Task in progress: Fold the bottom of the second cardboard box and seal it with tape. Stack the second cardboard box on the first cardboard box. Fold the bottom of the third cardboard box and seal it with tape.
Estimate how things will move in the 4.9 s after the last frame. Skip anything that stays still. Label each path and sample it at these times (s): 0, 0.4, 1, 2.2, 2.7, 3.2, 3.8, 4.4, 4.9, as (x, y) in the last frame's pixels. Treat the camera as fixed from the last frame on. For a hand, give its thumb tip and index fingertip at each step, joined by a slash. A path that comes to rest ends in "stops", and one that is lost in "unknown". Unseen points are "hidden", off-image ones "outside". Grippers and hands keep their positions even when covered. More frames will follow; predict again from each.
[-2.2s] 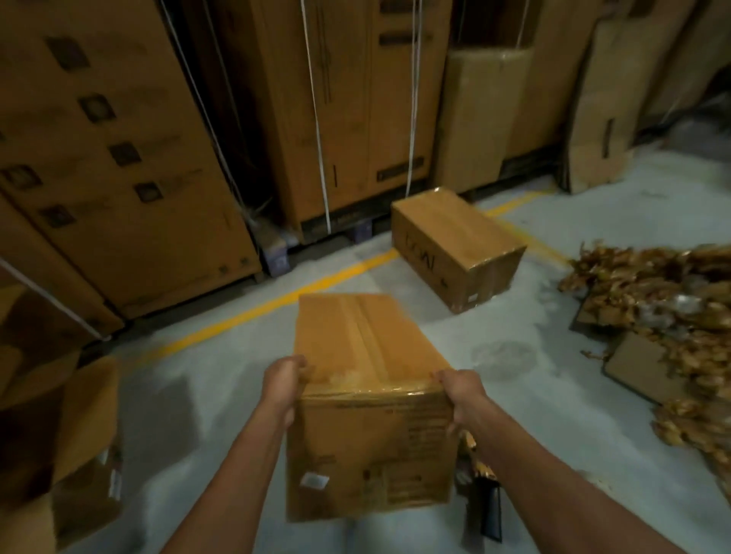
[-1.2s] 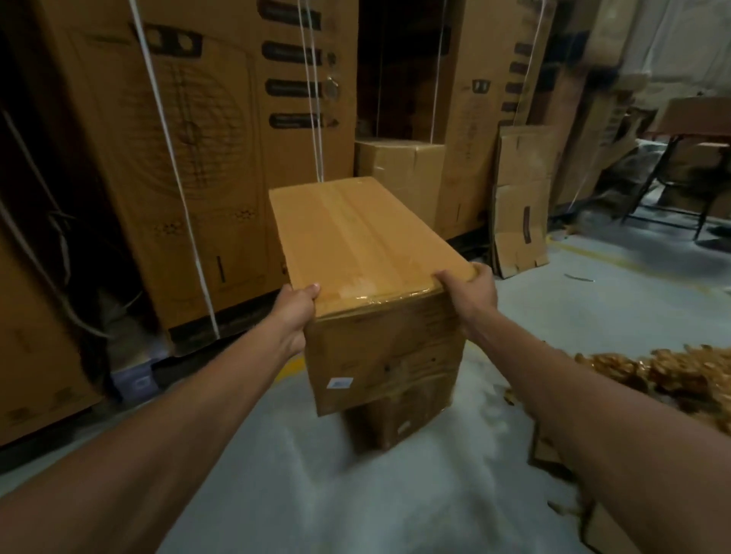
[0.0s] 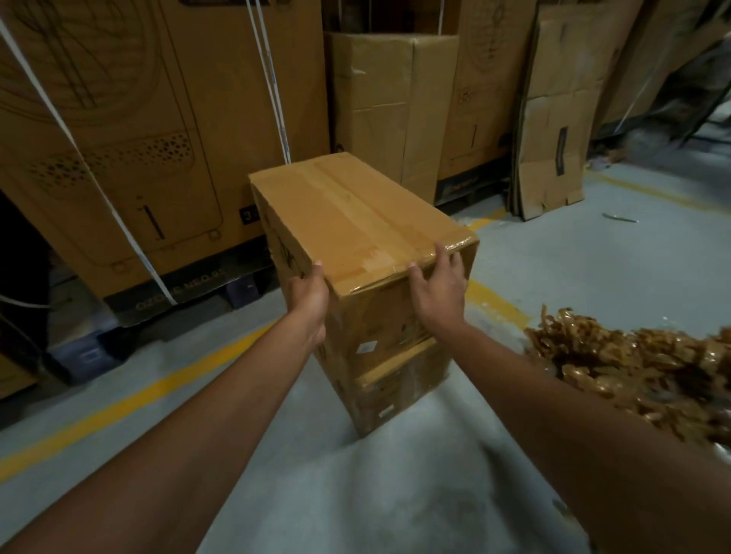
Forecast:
left hand: (315, 257)/(310, 276) (25, 285)/(59, 270) unknown
right hand: (414, 260)/(439, 241) (169, 351)/(273, 278) unknown

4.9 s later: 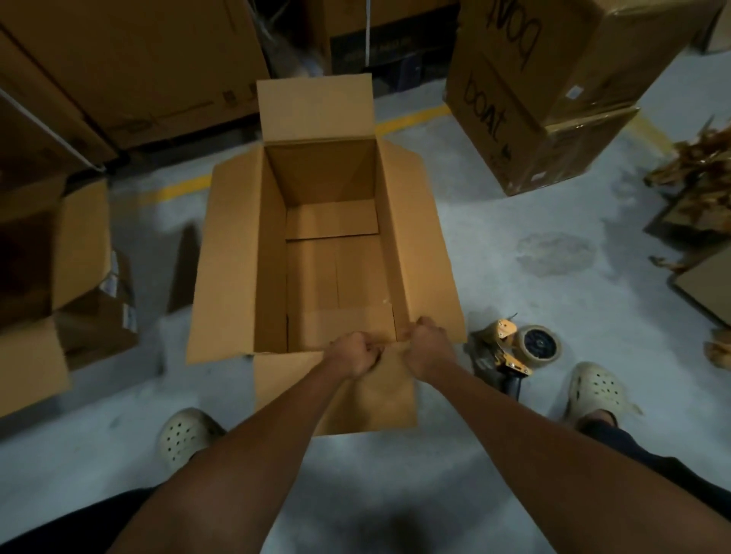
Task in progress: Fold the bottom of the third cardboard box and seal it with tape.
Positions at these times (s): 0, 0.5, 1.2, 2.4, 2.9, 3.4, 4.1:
cardboard boAt box with flaps: (328, 251) (326, 258) (324, 244) (325, 245) (328, 230) (329, 229) (333, 246)
left hand: (380, 345)/(376, 353) (322, 367)/(305, 363) (275, 312)/(269, 309) (298, 243)/(293, 240) (268, 136)/(253, 136) (239, 132)/(266, 142) (289, 175)/(277, 154)
right hand: (412, 348)/(402, 332) (410, 362)/(413, 361) (373, 322)/(393, 300) (344, 249)/(352, 230) (352, 149)/(369, 135) (391, 119)/(389, 124) (359, 185)/(365, 153)

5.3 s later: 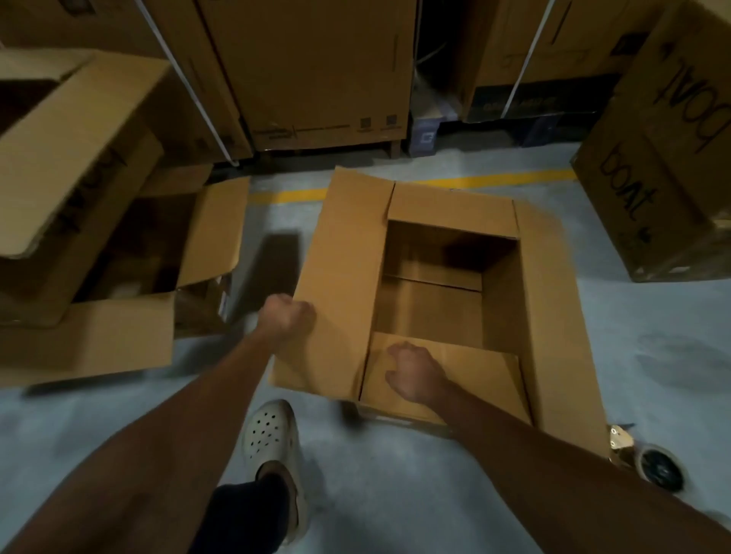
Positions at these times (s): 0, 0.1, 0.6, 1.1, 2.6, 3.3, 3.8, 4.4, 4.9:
cardboard boAt box with flaps: (443, 308) (443, 308) (462, 315) (475, 339) (463, 332) (452, 328) (457, 343) (444, 333) (443, 338)
orange and black tape dispenser: (642, 460) (642, 460) (642, 460) (642, 460) (642, 460) (642, 460) (642, 460) (650, 474) (642, 463)
left hand: (317, 304)/(307, 316) (326, 283)/(325, 300) (431, 343)/(392, 307) (444, 372)/(414, 340) (457, 376)/(443, 359) (459, 383)/(415, 343) (475, 408)/(433, 368) (561, 386)/(543, 352) (567, 365)/(540, 339)
right hand: (389, 375)/(392, 359) (387, 365)/(391, 350) (469, 358)/(465, 367) (455, 439)/(457, 433) (509, 398)/(523, 369) (470, 424)/(519, 374) (501, 449)/(537, 404) (627, 502)/(624, 506) (602, 465)/(604, 471)

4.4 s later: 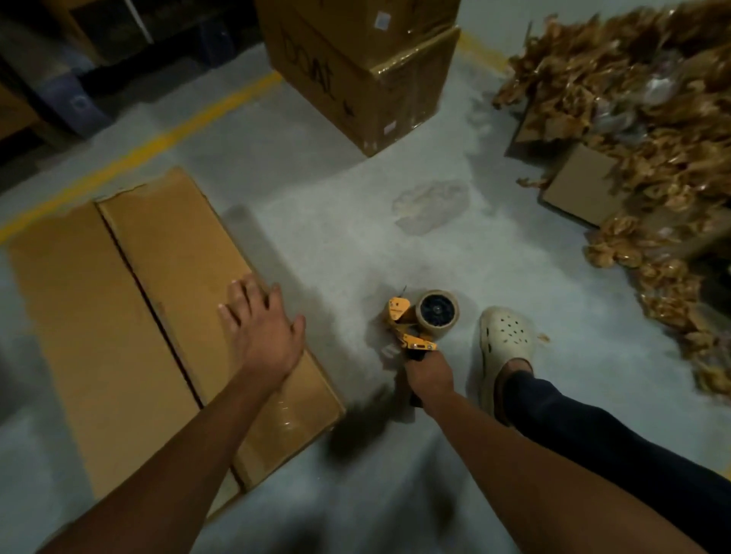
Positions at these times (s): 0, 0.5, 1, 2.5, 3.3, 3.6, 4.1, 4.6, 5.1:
cardboard boAt box with flaps: (166, 337) (169, 343) (205, 345) (300, 347) stops
orange and black tape dispenser: (420, 324) (414, 318) (291, 290) (97, 431) (68, 357) (99, 363) (99, 301) (129, 297) (132, 301)
left hand: (298, 313)/(272, 289) (288, 291)/(263, 278) (134, 402)/(67, 385) outside (36, 522)/(52, 512) (17, 485)/outside (13, 359)/(9, 356) (50, 345)/(46, 343) (79, 349)/(81, 336)
right hand: (408, 364)/(413, 365) (383, 347)/(391, 346) (276, 350)/(283, 353) outside/(190, 522) (107, 495)/(118, 468) (179, 452)/(155, 425) (114, 351)/(114, 330) (146, 341)/(154, 321) (144, 338)/(158, 318)

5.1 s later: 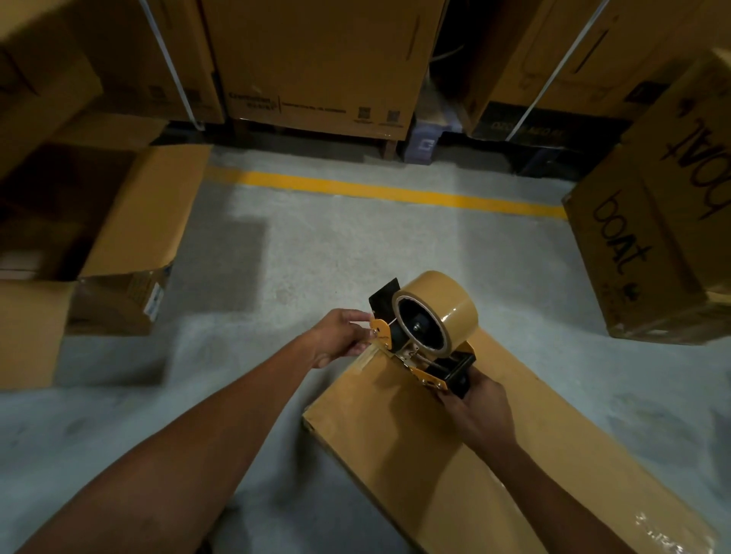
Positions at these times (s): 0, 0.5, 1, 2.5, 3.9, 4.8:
cardboard boAt box with flaps: (491, 457) (494, 465) (486, 460) (501, 472) (467, 460) (400, 390)
orange and black tape dispenser: (425, 335) (420, 333) (417, 335) (529, 452) (580, 511) (470, 402)
left hand: (367, 338)/(375, 329) (368, 342)/(381, 330) (376, 357)/(376, 334) (412, 400)/(419, 356) (505, 517)/(489, 440) (426, 427)/(401, 360)
right hand: (433, 381)/(445, 370) (436, 382)/(444, 372) (438, 381)/(449, 383) (577, 517)/(593, 525) outside (518, 450)/(518, 442)

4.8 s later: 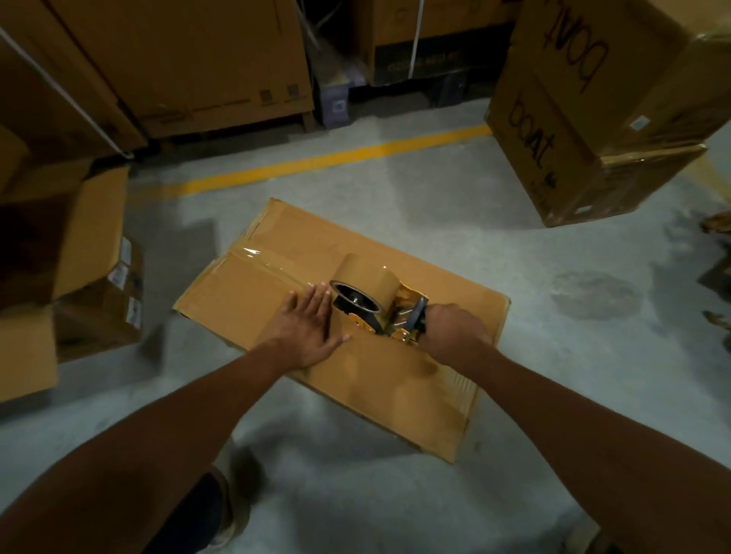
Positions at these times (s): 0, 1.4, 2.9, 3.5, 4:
cardboard boAt box with flaps: (348, 320) (343, 318) (362, 320) (371, 318) (378, 320)
orange and black tape dispenser: (377, 302) (471, 350) (539, 382) (534, 378) (567, 383)
left hand: (351, 332)/(328, 290) (423, 372)/(405, 330) (483, 423)/(474, 366) (480, 418)/(485, 362) (500, 405)/(499, 365)
right hand: (418, 325)/(424, 321) (520, 378)/(525, 379) (574, 421)/(582, 426) (549, 423)/(554, 420) (560, 436)/(570, 445)

